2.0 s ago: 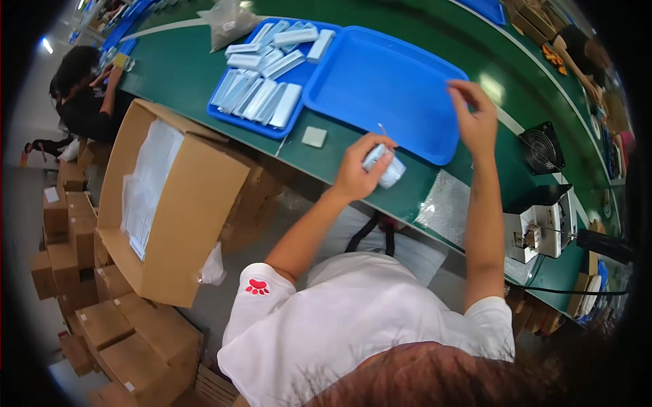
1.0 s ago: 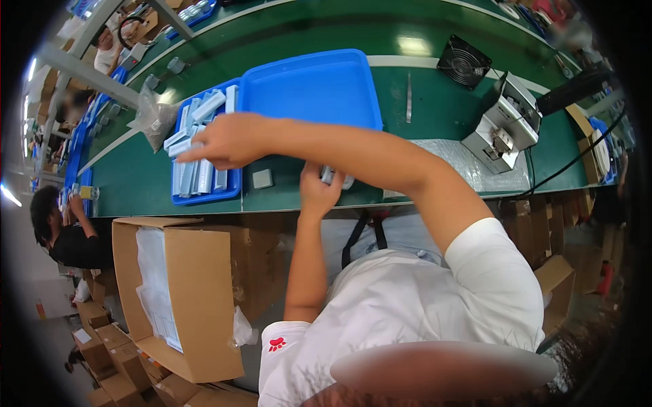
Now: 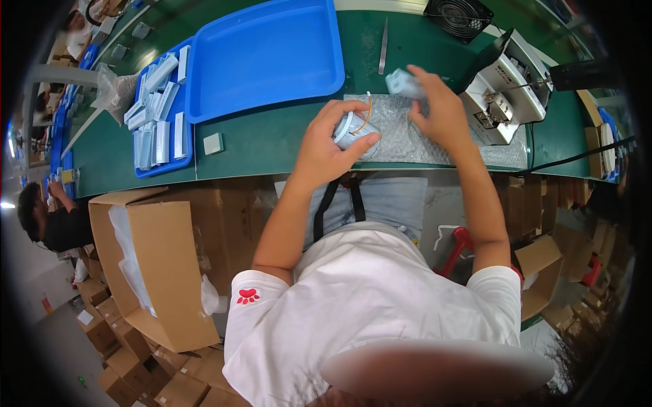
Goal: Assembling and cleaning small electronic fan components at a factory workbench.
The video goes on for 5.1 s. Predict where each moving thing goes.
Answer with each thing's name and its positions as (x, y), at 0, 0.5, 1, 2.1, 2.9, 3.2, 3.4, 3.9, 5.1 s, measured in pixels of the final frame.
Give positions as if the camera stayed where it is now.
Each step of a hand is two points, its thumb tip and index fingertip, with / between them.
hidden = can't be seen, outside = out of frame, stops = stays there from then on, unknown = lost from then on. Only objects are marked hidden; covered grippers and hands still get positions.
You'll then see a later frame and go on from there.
light blue round fan base with wire: (356, 133) (369, 152) (362, 136) (389, 131) (390, 138) (386, 130) (386, 130) (389, 132) (377, 122)
light blue plastic fan arm: (405, 84) (419, 86) (410, 134) (423, 135) (425, 134) (421, 136) (423, 138) (423, 132) (413, 110)
black electric screwdriver: (586, 75) (586, 75) (586, 75) (586, 75) (586, 75) (586, 75) (586, 75) (586, 75) (581, 88)
left hand: (376, 139)/(365, 112) (393, 162)/(383, 130) (394, 162)/(368, 115) (407, 152)/(392, 105) (395, 150)/(401, 138) (399, 153)/(398, 138) (400, 152)/(401, 137) (396, 126)/(399, 117) (382, 109)/(390, 106)
right hand: (416, 102)/(410, 74) (426, 91)/(406, 76) (391, 152)/(395, 120) (408, 148)/(412, 120) (408, 148)/(411, 120) (406, 150)/(409, 121) (408, 151)/(412, 122) (418, 146)/(424, 118) unknown

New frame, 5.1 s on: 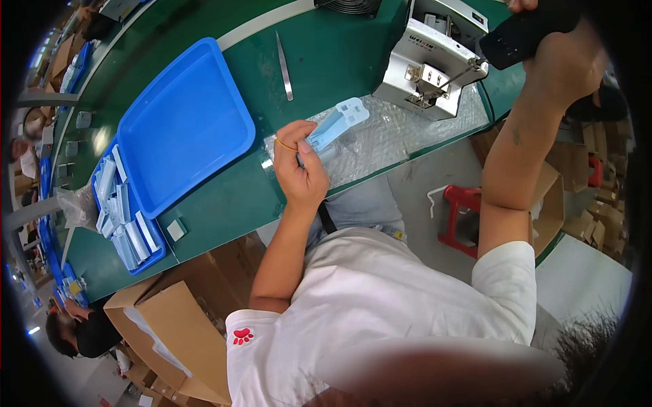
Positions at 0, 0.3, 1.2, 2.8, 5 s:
light blue round fan base with wire: (304, 155) (303, 154) (315, 153) (305, 157) (322, 151)
black electric screwdriver: (525, 33) hidden hidden (514, 78) hidden

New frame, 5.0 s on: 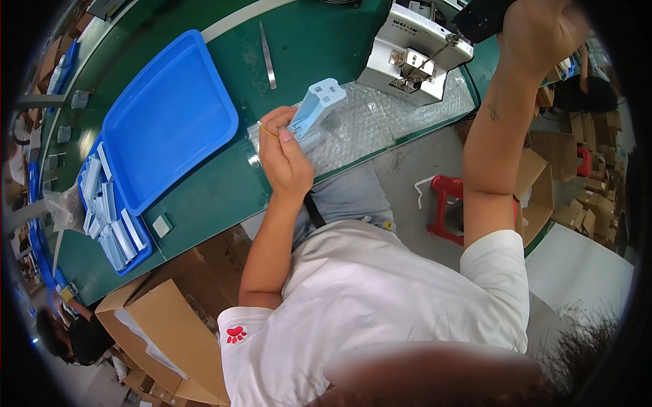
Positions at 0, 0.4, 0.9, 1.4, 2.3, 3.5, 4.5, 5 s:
light blue plastic fan arm: (315, 108) (314, 110) (331, 107) (332, 107) (327, 103) (336, 109) (336, 108) (323, 101)
black electric screwdriver: hidden (482, 16) (435, 29) (415, 34) (534, 49) (434, 39) (433, 52) (509, 61)
left hand: (284, 129)/(295, 115) (284, 130)/(295, 116) (296, 126)/(304, 117) (298, 128)/(306, 117) (292, 127)/(299, 117) (299, 128)/(305, 118) (297, 125)/(306, 115) (295, 123)/(300, 113)

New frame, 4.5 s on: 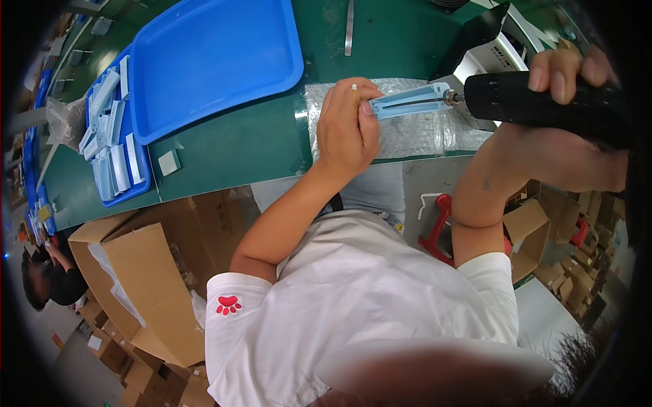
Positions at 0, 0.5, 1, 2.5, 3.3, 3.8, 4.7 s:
light blue round fan base with wire: hidden (367, 110) (368, 114) (370, 113) outside hidden hidden
light blue plastic fan arm: (410, 101) (397, 88) (386, 83) (388, 83) outside hidden hidden
black electric screwdriver: (540, 102) (618, 167) (572, 113) (618, 137) (600, 78) stops
light blue round fan base with wire: hidden hidden hidden outside outside outside (125, 183)
left hand: (365, 102)/(375, 95) (361, 98)/(369, 91) (349, 94)/(361, 87) (352, 97)/(359, 89) outside outside (144, 158)/(150, 125)

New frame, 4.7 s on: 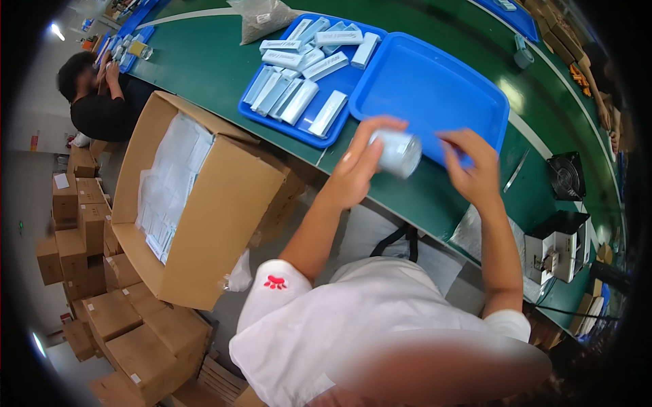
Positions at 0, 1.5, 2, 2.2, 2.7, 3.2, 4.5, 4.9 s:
light blue round fan base with wire: (395, 153) (493, 234) (490, 218) (489, 219) (481, 230) (489, 234) (492, 229) (501, 236)
light blue plastic fan arm: (328, 113) (516, 227) (505, 229) (505, 230) (493, 252) (506, 253) (510, 249) (512, 249)
left hand: (379, 138)/(397, 122) (480, 217)/(481, 212) (480, 218)/(483, 213) (479, 217)/(482, 214) (475, 252)/(478, 214) (482, 254)/(489, 214) (480, 237)/(494, 210) (491, 245)/(509, 212)
right hand: (447, 147)/(443, 137) (514, 234)/(535, 209) (495, 231)/(510, 215) (492, 234)/(508, 215) (487, 249)/(495, 230) (494, 261)/(509, 237) (498, 256)/(515, 242) (499, 253)/(518, 242)

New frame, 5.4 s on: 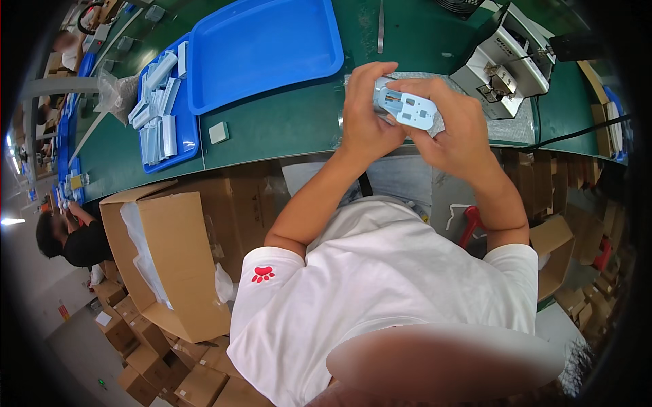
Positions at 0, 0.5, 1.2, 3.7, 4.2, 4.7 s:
black electric screwdriver: (577, 46) (577, 46) (577, 46) hidden hidden (543, 63)
light blue round fan base with wire: (383, 101) (386, 90) (388, 93) hidden (411, 103) (411, 100)
light blue plastic fan arm: (407, 108) (410, 87) (425, 92) (449, 93) (442, 86) (423, 79)
left hand: (409, 108)/(391, 68) (391, 104)/(392, 80) (401, 93)/(402, 88) (413, 90)/(423, 86) (407, 87)/(415, 83) (397, 84)/(407, 79)
right hand: (405, 119)/(400, 88) (403, 104)/(407, 79) (422, 106)/(424, 84) unknown

